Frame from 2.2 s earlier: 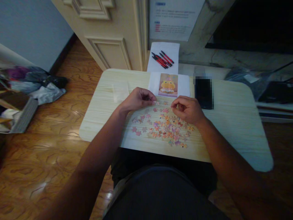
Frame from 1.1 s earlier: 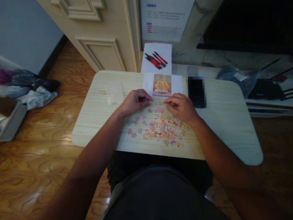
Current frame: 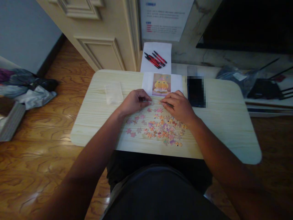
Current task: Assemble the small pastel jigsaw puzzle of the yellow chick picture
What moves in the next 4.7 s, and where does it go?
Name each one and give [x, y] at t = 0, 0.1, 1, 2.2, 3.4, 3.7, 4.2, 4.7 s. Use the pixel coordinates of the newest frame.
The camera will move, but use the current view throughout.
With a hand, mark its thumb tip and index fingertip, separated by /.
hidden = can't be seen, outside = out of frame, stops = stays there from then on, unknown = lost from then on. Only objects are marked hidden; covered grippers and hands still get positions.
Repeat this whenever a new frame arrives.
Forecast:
right hand: [162, 104]/[159, 103] [163, 103]/[160, 102] [159, 110]/[158, 111] [169, 130]/[170, 127] [169, 123]/[163, 116] [168, 120]/[162, 115] [165, 122]/[162, 119] [165, 125]/[164, 125]

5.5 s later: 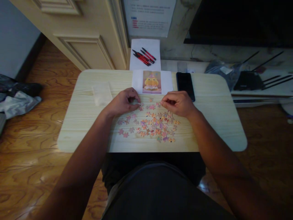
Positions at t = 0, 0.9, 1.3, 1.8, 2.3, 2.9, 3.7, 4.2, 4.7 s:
left hand: [139, 106]/[139, 103] [139, 114]/[142, 111] [139, 111]/[143, 109] [140, 109]/[142, 107] [137, 106]/[138, 105] [127, 122]/[131, 111] [134, 112]/[129, 106] [134, 109]/[130, 108] [137, 104]/[129, 106]
right hand: [160, 103]/[163, 107] [161, 99]/[164, 104] [160, 100]/[163, 104] [161, 100]/[163, 105] [161, 100]/[163, 104] [160, 100]/[163, 104] [160, 100]/[163, 105] [160, 100]/[163, 104] [159, 122]/[159, 121]

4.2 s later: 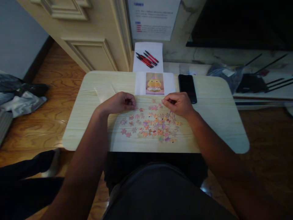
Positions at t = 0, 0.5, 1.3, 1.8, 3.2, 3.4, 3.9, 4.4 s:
left hand: [137, 110]/[132, 108] [140, 105]/[132, 107] stops
right hand: [162, 101]/[165, 106] [161, 123]/[161, 122] [161, 115]/[164, 116] [168, 108]/[171, 110] [159, 120]/[160, 120] [158, 132]/[159, 129] [159, 129]/[161, 127] [160, 118]/[162, 119]

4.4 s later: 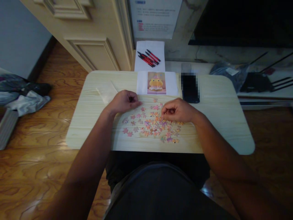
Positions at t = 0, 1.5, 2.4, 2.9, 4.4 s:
right hand: [162, 117]/[164, 118] [155, 123]/[154, 125] [171, 106]/[171, 109] [169, 112]/[172, 112] [177, 125]/[178, 121]

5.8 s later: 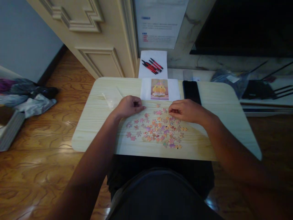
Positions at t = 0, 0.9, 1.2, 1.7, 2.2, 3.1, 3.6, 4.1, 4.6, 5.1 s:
left hand: [144, 108]/[137, 110] [152, 109]/[153, 108] [152, 110]/[153, 110] [147, 105]/[147, 105] stops
right hand: [171, 113]/[170, 116] [167, 113]/[163, 111] [167, 113]/[165, 112] [170, 112]/[166, 112] [170, 112]/[169, 113] [162, 131]/[162, 130] [160, 133]/[156, 131] [163, 126]/[155, 126] [160, 125]/[157, 125] [158, 128]/[159, 128]

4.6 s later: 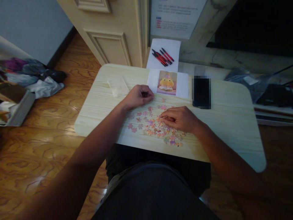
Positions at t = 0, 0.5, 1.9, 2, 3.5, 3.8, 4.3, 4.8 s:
small pink jigsaw piece: [150, 109] [150, 109] [150, 109] [150, 109] [158, 111] [162, 104] [163, 106] [165, 107]
left hand: [153, 99]/[152, 99] [153, 99]/[152, 99] [153, 102]/[154, 101] [152, 107]/[155, 105] [159, 112]/[159, 111] [160, 104]/[162, 104] [162, 107]/[162, 110] [163, 108]/[162, 110]
right hand: [163, 120]/[160, 120] [161, 123]/[161, 123] [176, 105]/[173, 108] [177, 104]/[174, 107] [158, 115]/[160, 112] [168, 105]/[166, 100] [168, 107]/[169, 106] [169, 105]/[168, 106]

